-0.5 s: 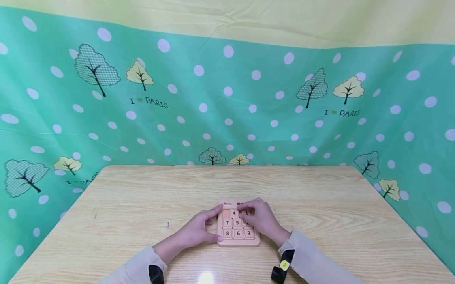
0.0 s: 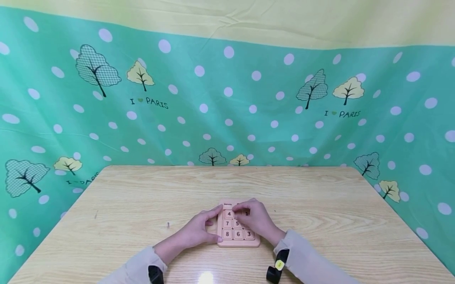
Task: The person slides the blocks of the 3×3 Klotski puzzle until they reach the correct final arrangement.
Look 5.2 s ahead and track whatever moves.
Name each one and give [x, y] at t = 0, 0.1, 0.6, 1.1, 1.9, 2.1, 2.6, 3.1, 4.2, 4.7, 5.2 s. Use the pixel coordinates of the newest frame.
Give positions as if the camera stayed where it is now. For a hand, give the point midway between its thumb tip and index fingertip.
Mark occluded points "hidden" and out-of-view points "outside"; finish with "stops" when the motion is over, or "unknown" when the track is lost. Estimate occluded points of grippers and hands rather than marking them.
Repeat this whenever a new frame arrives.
wooden number 1 tile: hidden hidden hidden [247, 213] [240, 214] stops
wooden number 2 tile: [247, 224] [247, 224] [247, 224] [247, 224] [247, 224] [247, 224] [247, 224] [248, 224] [247, 215] stops
right hand: [231, 215] [230, 215] [231, 216] [247, 215] [242, 215] [239, 215] [239, 216] [244, 224] [246, 216] [246, 218] [247, 231]

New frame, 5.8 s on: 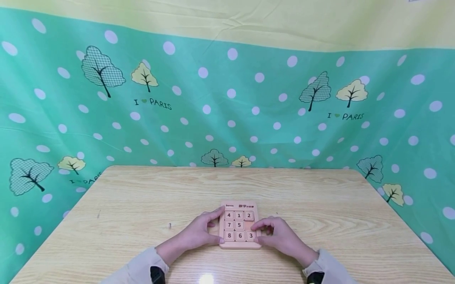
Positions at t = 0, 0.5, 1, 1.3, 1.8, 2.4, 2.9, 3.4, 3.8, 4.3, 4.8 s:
wooden number 3 tile: [251, 235] [251, 231] [250, 225] [250, 225] hidden hidden hidden hidden hidden hidden hidden
wooden number 6 tile: [240, 236] [240, 236] [240, 236] [240, 236] [240, 236] [240, 236] [241, 236] [247, 236] stops
right hand: [250, 237] [251, 233] [250, 227] [250, 227] [241, 234] [232, 238] [233, 239] [239, 239] stops

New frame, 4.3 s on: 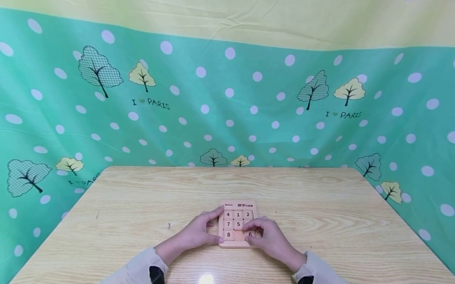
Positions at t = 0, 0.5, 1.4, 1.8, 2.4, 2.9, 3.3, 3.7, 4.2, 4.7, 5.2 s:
wooden number 8 tile: [228, 234] [228, 234] [228, 234] [228, 235] [229, 234] [229, 235] [229, 235] [232, 235] [239, 235] [239, 235] hidden
right hand: [241, 238] [239, 236] [223, 238] [221, 237] [220, 237] [220, 238] [220, 238] [223, 238] [229, 238] [231, 237] [230, 228]

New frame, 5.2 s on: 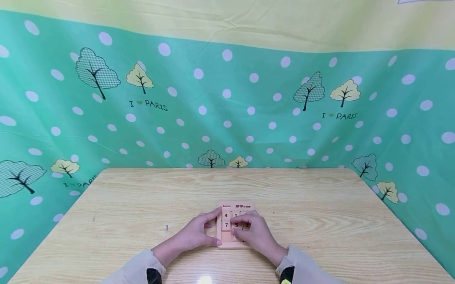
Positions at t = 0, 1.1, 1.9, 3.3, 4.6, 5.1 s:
wooden number 4 tile: [226, 215] [226, 215] [226, 215] [226, 216] [226, 225] [226, 225]
wooden number 7 tile: [226, 225] [226, 229] [226, 236] stops
right hand: [228, 229] [227, 232] [227, 234] [226, 217] [236, 218] [237, 216]

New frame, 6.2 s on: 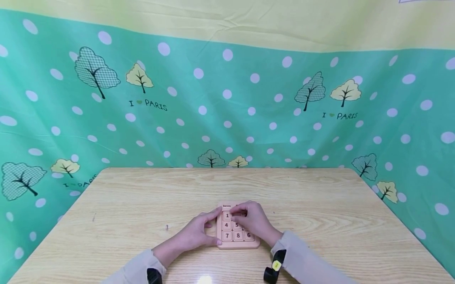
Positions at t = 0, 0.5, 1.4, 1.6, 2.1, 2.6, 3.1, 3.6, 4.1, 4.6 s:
wooden number 2 tile: [246, 215] [246, 215] [246, 215] [246, 215] [245, 215] [239, 215] stops
right hand: [228, 217] [228, 217] [252, 216] [252, 216] [248, 216] [242, 216] [238, 216] [246, 225] [246, 224] [245, 217]

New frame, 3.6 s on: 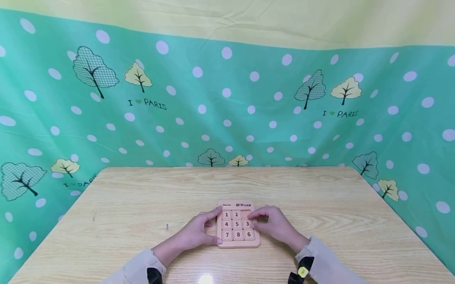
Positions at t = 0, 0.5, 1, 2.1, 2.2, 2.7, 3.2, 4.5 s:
wooden number 3 tile: [247, 224] [247, 222] [246, 215] stops
wooden number 6 tile: [249, 234] [249, 234] [249, 234] [249, 234] [249, 234] [249, 234] [248, 230] [246, 224]
right hand: [246, 224] [246, 223] [245, 216] [248, 234] [249, 235] [249, 236] [248, 232] [246, 226]

